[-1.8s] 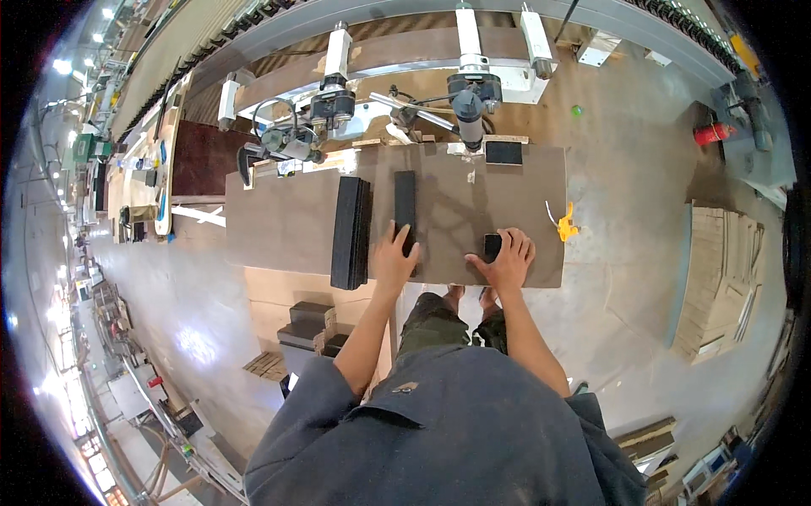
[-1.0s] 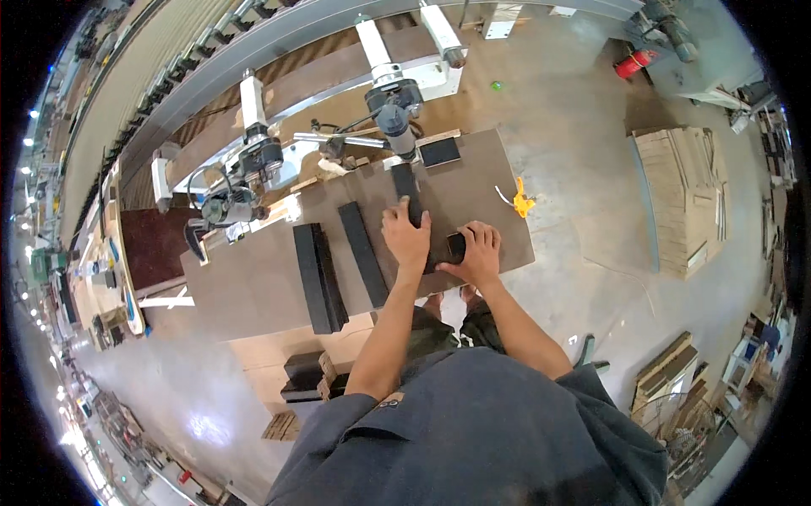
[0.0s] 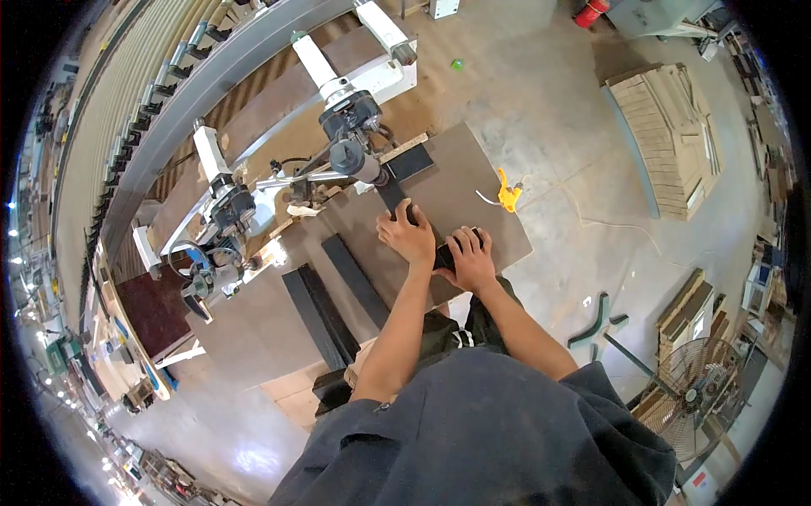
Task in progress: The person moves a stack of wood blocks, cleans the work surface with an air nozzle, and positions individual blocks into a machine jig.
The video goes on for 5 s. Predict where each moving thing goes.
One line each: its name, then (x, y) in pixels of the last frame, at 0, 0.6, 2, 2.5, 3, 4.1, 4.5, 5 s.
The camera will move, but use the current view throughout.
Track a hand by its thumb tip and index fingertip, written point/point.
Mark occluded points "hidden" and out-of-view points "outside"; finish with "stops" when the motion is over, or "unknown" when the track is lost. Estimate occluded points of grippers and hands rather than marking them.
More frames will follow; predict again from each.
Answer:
long black wood block: (407, 218) (406, 215) (409, 232) (400, 243) (380, 223) (406, 220) stops
left hand: (415, 207)/(406, 201) (413, 206)/(411, 204) (400, 221)/(411, 216) (390, 252)/(401, 230) (394, 232)/(368, 226) (418, 235)/(410, 216) stops
right hand: (435, 272)/(448, 236) (434, 270)/(447, 236) (428, 280)/(438, 229) (428, 277)/(448, 223) (433, 274)/(455, 221) (433, 268)/(446, 230) stops

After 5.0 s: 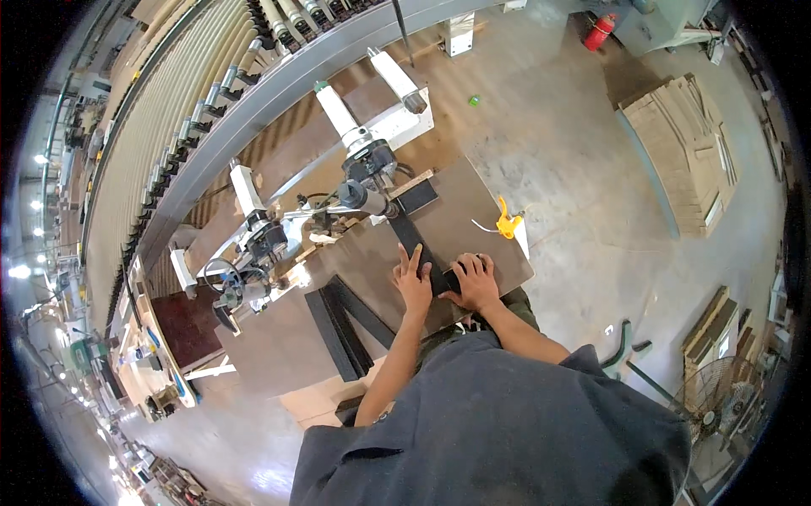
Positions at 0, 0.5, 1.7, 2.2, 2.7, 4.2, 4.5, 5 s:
long black wood block: (418, 252) (417, 252) (361, 312) (379, 302) (386, 301) stops
long black wood block: (329, 336) (329, 336) (329, 336) (329, 336) (330, 329) (417, 252) stops
left hand: (429, 262)/(420, 245) (438, 257)/(415, 238) (390, 317)/(366, 307) (400, 312)/(365, 311) (350, 336)/(320, 333) (430, 284)/(420, 262) (422, 276)/(409, 258) (422, 276)/(408, 255)
right hand: (442, 295)/(452, 262) (444, 295)/(454, 263) (448, 285)/(458, 257) (446, 284)/(458, 257) (447, 284)/(457, 259) (443, 299)/(446, 267) (433, 290)/(440, 260) (436, 288)/(436, 261)

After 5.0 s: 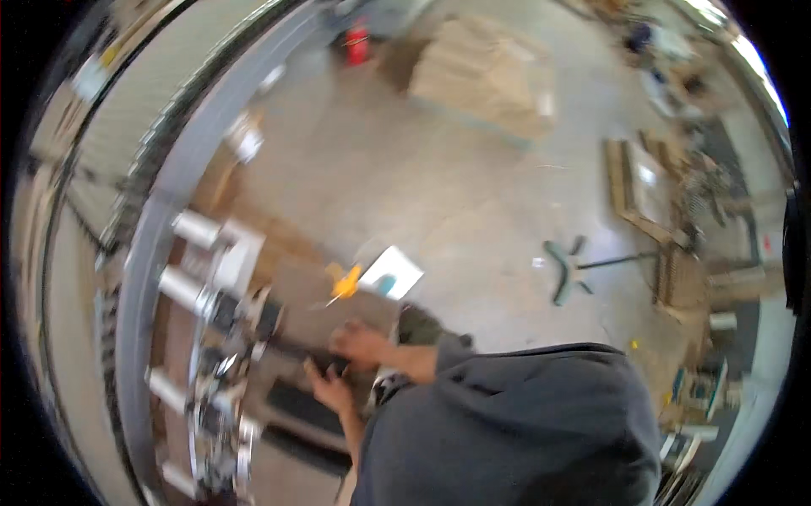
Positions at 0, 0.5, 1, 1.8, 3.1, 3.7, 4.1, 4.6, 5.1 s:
long black wood block: (308, 354) (310, 352) (321, 359) (315, 370) (317, 351) (318, 348) (317, 348) (314, 349) (310, 348)
left hand: (332, 366)/(310, 358) (334, 367)/(309, 360) (299, 359)/(305, 339) (305, 388)/(297, 369) (358, 376)/(330, 367) (358, 374)/(330, 366) (357, 371)/(328, 366) (352, 371)/(323, 364) (325, 343)/(300, 349)
right hand: (352, 366)/(335, 347) (349, 369)/(337, 342) (355, 378)/(341, 344) (353, 368)/(341, 331) (358, 368)/(346, 334) stops

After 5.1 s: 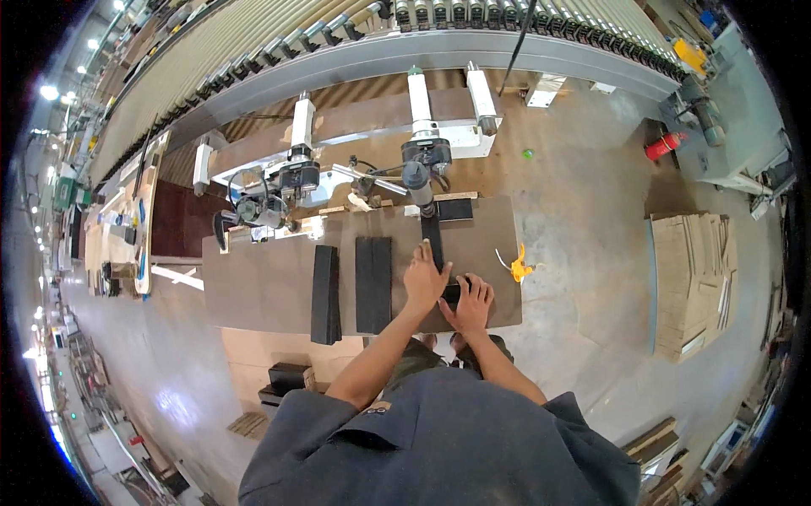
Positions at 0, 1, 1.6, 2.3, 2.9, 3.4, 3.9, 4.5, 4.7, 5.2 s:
long black wood block: (432, 250) (364, 284) stops
long black wood block: (322, 295) (322, 295) (326, 287) (433, 250) (435, 255) stops
left hand: (444, 262)/(425, 241) (376, 299)/(363, 277) (332, 294)/(312, 277) (446, 259)/(430, 239) (439, 277)/(430, 254) (432, 279)/(428, 260) (429, 279)/(426, 261) (425, 274)/(422, 257) (428, 272)/(423, 255) (421, 271)/(420, 255)
right hand: (439, 299)/(460, 276) (559, 326)/(524, 319) unknown

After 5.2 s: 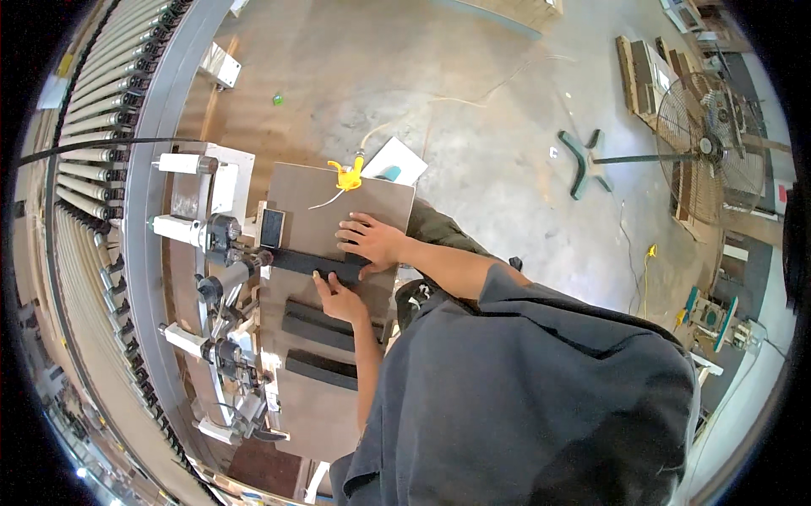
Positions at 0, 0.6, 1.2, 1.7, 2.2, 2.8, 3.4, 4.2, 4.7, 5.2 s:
long black wood block: (316, 266) (316, 265) (317, 265) (315, 284) (340, 263) (321, 262) stops
left hand: (330, 275)/(314, 271) (330, 274)/(314, 271) (317, 285)/(303, 264) (300, 289)/(305, 270) (360, 265)/(339, 274) (336, 267)/(308, 270) (330, 264)/(302, 263) (329, 263)/(303, 262) (324, 264)/(299, 261) (323, 266)/(296, 264)
right hand: (361, 276)/(340, 244) (360, 276)/(340, 246) (361, 278)/(343, 242) (351, 240)/(340, 227) (360, 243)/(345, 228) (371, 279)/(343, 239) (370, 274)/(349, 237) (371, 274)/(353, 238) (368, 275)/(350, 241) (363, 278)/(347, 240)

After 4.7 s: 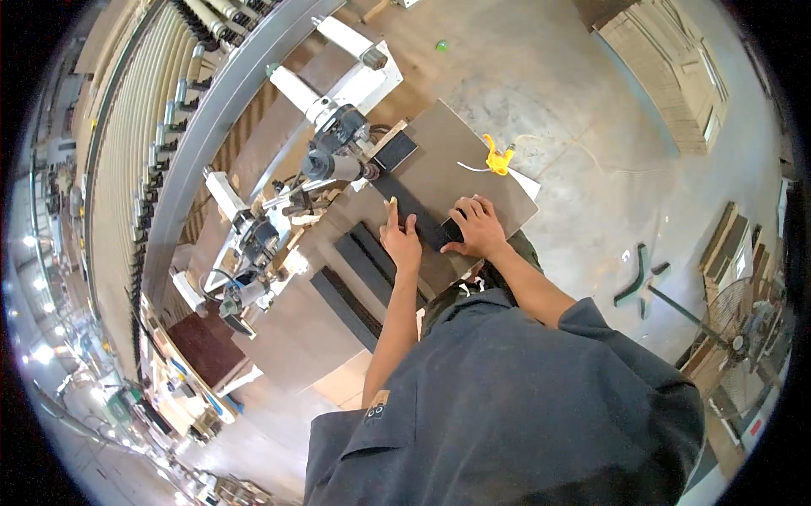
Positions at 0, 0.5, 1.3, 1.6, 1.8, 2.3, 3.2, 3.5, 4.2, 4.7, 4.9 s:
long black wood block: (409, 211) (409, 210) (409, 204) (386, 240) (386, 259) (385, 267) stops
long black wood block: (345, 310) (345, 310) (345, 310) (345, 310) (345, 310) (346, 302) (398, 208) (406, 203) (410, 209) stops
left hand: (412, 214)/(392, 196) (410, 215)/(387, 196) (428, 207)/(400, 190) (416, 253)/(391, 240) (411, 269)/(391, 261) (361, 309)/(335, 308) (413, 204)/(382, 202) (411, 197)/(382, 192) (445, 245)/(416, 226) stops

